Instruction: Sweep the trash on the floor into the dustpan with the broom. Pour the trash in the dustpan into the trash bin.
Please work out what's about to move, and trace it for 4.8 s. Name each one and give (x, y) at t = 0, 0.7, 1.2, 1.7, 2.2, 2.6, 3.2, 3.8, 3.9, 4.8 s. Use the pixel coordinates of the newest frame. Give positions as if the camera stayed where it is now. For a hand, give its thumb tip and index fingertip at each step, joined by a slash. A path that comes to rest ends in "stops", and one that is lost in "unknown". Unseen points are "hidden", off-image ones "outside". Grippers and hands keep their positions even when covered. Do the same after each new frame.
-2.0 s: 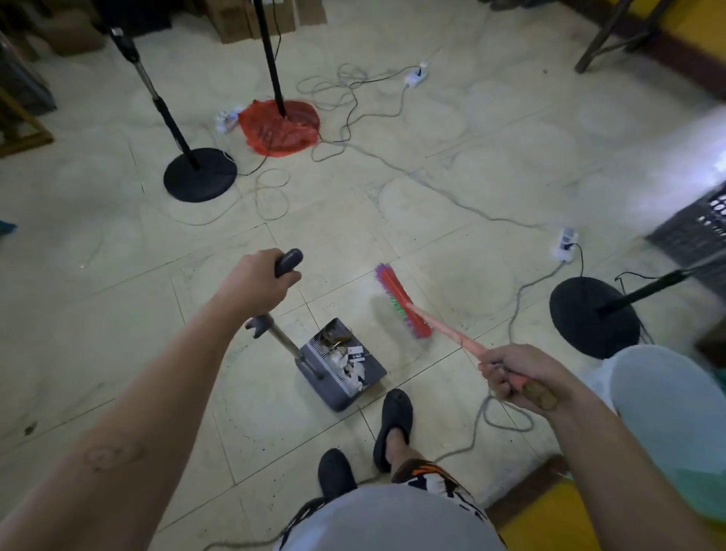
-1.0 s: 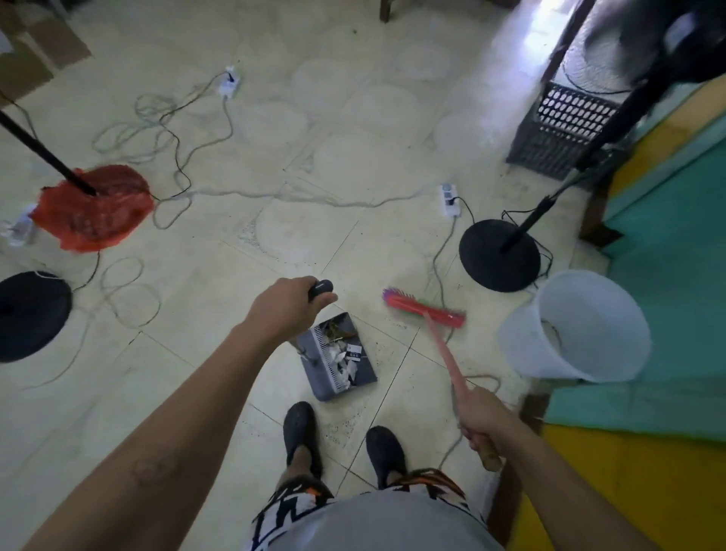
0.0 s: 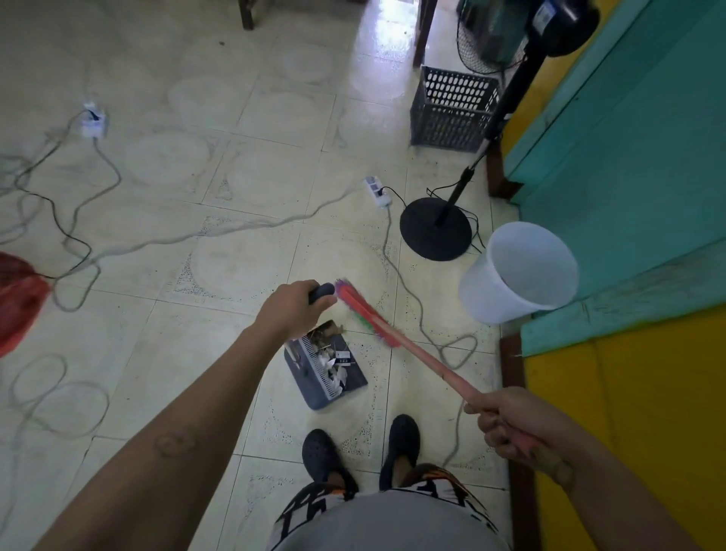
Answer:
red broom with pink handle: (417, 352) (469, 344) (490, 324) (476, 318) (453, 319) (449, 330) (449, 336) (486, 309) (503, 301) (679, 243)
gray long-handled dustpan: (309, 366) (362, 341) (388, 337) (381, 328) (361, 327) (357, 327) (338, 312) (357, 274) (370, 266) (603, 161)
pile of paper scraps: (331, 358) (379, 335) (399, 328) (394, 320) (371, 321) (369, 322) (358, 313) (380, 283) (392, 274) (618, 180)
left hand: (333, 293)/(317, 303) (372, 280)/(365, 289) (382, 280)/(371, 269) (367, 297)/(359, 283) (360, 310)/(352, 309) (361, 301)/(350, 303) (375, 253)/(367, 243) (425, 189)/(416, 179) (445, 175)/(438, 165) outside
right hand: (467, 409)/(464, 412) (499, 333)/(489, 334) (516, 268)/(486, 288) (509, 268)/(470, 275) (467, 292)/(466, 304) (463, 311)/(465, 328) (466, 320)/(470, 326) (518, 275)/(526, 272) (542, 266)/(548, 263) outside

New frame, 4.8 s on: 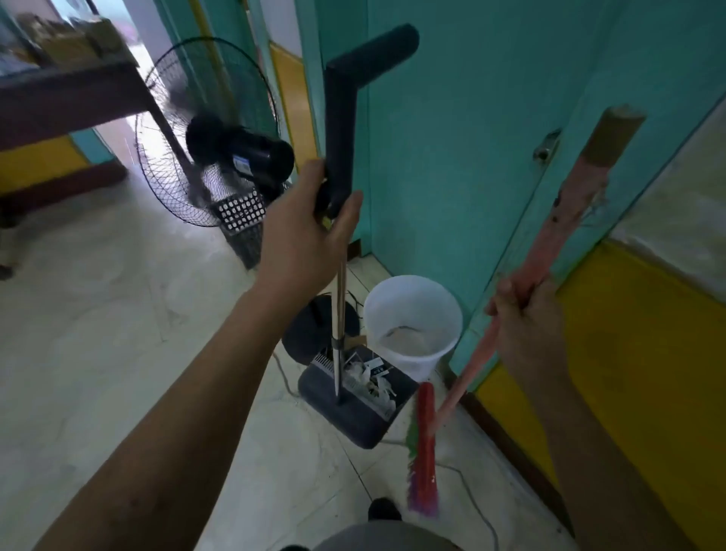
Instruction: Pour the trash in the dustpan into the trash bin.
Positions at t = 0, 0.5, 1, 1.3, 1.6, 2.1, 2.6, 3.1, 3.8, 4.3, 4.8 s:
red broom with pink handle: (474, 366) (486, 311) (462, 254) (458, 249) (474, 272) (500, 331) (523, 375) (537, 400) (549, 430) (553, 450) (553, 452)
gray long-handled dustpan: (338, 381) (373, 266) (368, 196) (375, 187) (386, 190) (412, 196) (431, 229) (441, 242) (453, 255) (464, 250) (464, 257)
pile of paper scraps: (370, 377) (394, 265) (385, 199) (389, 186) (401, 192) (417, 213) (440, 253) (451, 275) (467, 303) stops
left hand: (358, 192)/(340, 177) (425, 141)/(413, 133) (421, 117)/(417, 116) (446, 106)/(434, 126) (469, 119)/(451, 127) (508, 195)/(472, 201) (517, 253)/(498, 233) (536, 278)/(515, 254) (547, 298)/(529, 272) (550, 291)/(540, 270) (540, 307)/(542, 285)
right hand: (501, 277)/(504, 283) (505, 263)/(503, 259) (492, 225)/(486, 231) (495, 229)/(486, 231) (509, 250)/(500, 262) (547, 309)/(535, 322) (577, 360)/(565, 368) (591, 384)/(577, 395) (607, 417)/(592, 428) (619, 439)/(602, 450) (612, 446)/(597, 454)

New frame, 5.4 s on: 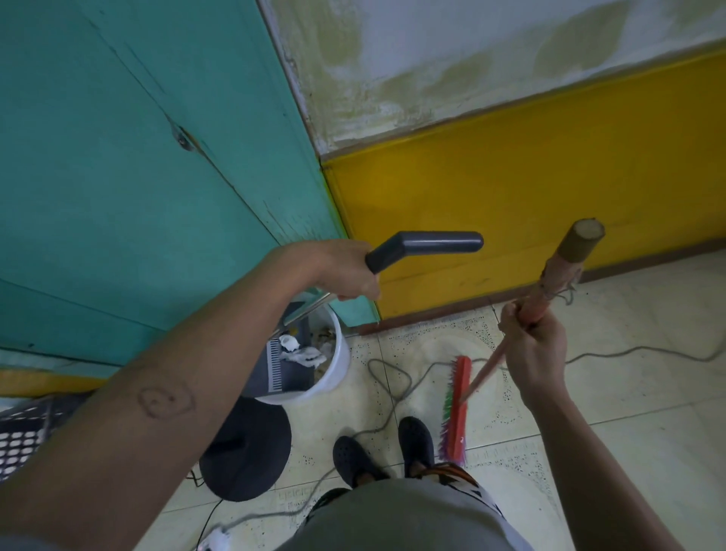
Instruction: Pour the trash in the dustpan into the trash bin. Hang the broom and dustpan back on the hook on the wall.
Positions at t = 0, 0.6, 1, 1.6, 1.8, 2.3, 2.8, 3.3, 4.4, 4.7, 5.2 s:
red broom with pink handle: (495, 359) (496, 360) (496, 365) (504, 379) (503, 376) (500, 357) (510, 360) (515, 369) (466, 366) (460, 359) (446, 400)
gray long-handled dustpan: (270, 352) (262, 341) (291, 348) (283, 350) (282, 349) (289, 358) (288, 361) (286, 365) (213, 384) (178, 435) outside
left hand: (378, 296)/(356, 292) (364, 274)/(338, 271) (384, 308)/(371, 300) (381, 305)/(364, 296) (383, 308)/(365, 301) (401, 300)/(389, 291) (400, 296)/(389, 290) (396, 302)/(382, 295) (307, 256)/(274, 274) (231, 260)/(195, 300) (14, 341)/outside
right hand: (505, 307)/(508, 322) (510, 309)/(510, 328) (509, 318)/(511, 338) (520, 327)/(519, 345) (519, 326)/(518, 347) (513, 314)/(513, 336) (518, 317)/(519, 338) (523, 324)/(525, 347) (456, 327)/(456, 333) (450, 314)/(450, 311) (445, 312)/(441, 294)

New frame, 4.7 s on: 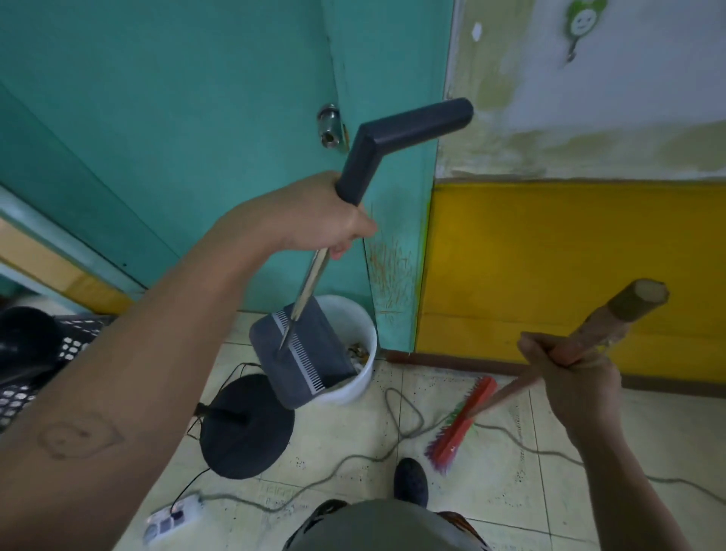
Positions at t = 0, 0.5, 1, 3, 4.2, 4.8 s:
red broom with pink handle: (522, 382) (515, 399) (537, 534) outside outside outside
gray long-handled dustpan: (293, 343) (226, 452) outside outside outside outside
left hand: (372, 227)/(347, 243) (234, 226)/(202, 257) (326, 326)/(315, 348) outside outside outside
right hand: (523, 340)/(524, 335) (539, 320)/(540, 304) (664, 409)/(570, 377) unknown

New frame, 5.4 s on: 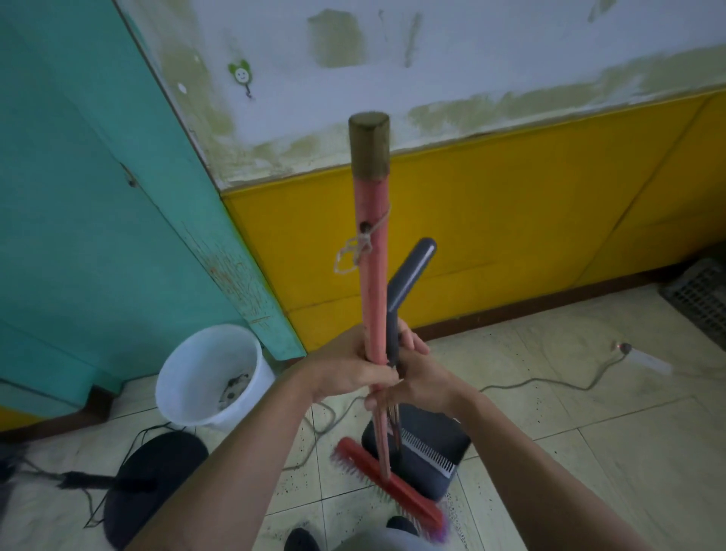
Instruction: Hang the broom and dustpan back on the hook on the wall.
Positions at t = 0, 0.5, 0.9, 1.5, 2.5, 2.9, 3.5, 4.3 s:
red broom with pink handle: (375, 329) (378, 353) (387, 358) (406, 372) (387, 331) (336, 312) (266, 238) (255, 189)
gray long-handled dustpan: (411, 437) (410, 455) (413, 468) (419, 478) (385, 435) (324, 389) (252, 284) (244, 238)
left hand: (395, 378)/(412, 353) (341, 325)/(365, 306) (385, 315)/(378, 312) (330, 274)/(336, 284) (391, 217)/(388, 232) (318, 185)/(316, 195) (243, 135)/(241, 141) (231, 89)/(233, 94)
right hand: (360, 402)/(359, 367) (369, 370)/(371, 378) (383, 392)/(389, 379) (393, 395)/(399, 383) (409, 264)/(400, 258) (323, 201)/(325, 218) (261, 144)/(254, 154) (249, 88)/(248, 100)

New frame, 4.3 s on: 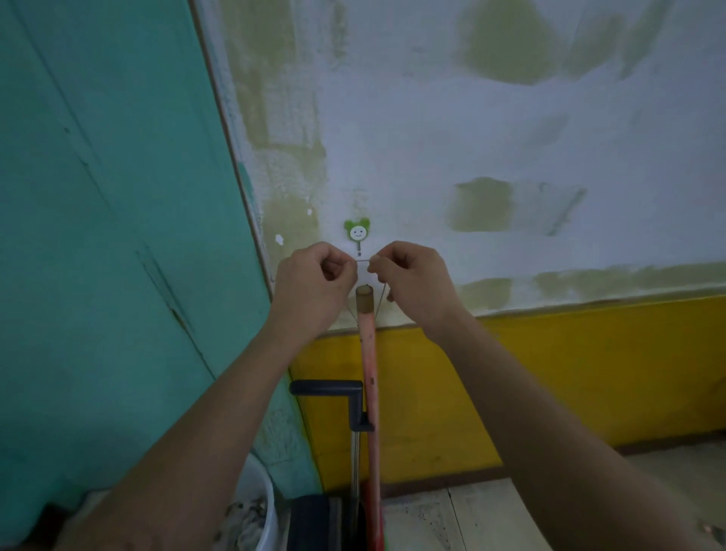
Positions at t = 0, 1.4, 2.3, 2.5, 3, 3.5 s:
red broom with pink handle: (373, 415) (382, 394) (377, 437) (380, 440) (364, 384) (355, 369)
gray long-handled dustpan: (352, 500) (371, 480) (358, 505) (356, 515) (354, 533) (353, 504)
left hand: (351, 260)/(353, 267) (350, 276)/(357, 271) (345, 386)/(331, 376) (352, 402)/(335, 409) (376, 409)/(358, 425) (374, 387)/(362, 404)
right hand: (374, 260)/(371, 276) (368, 269)/(360, 275) (375, 407)/(382, 386) (374, 415)/(374, 414) (372, 416)/(364, 401) (377, 427)/(369, 400)

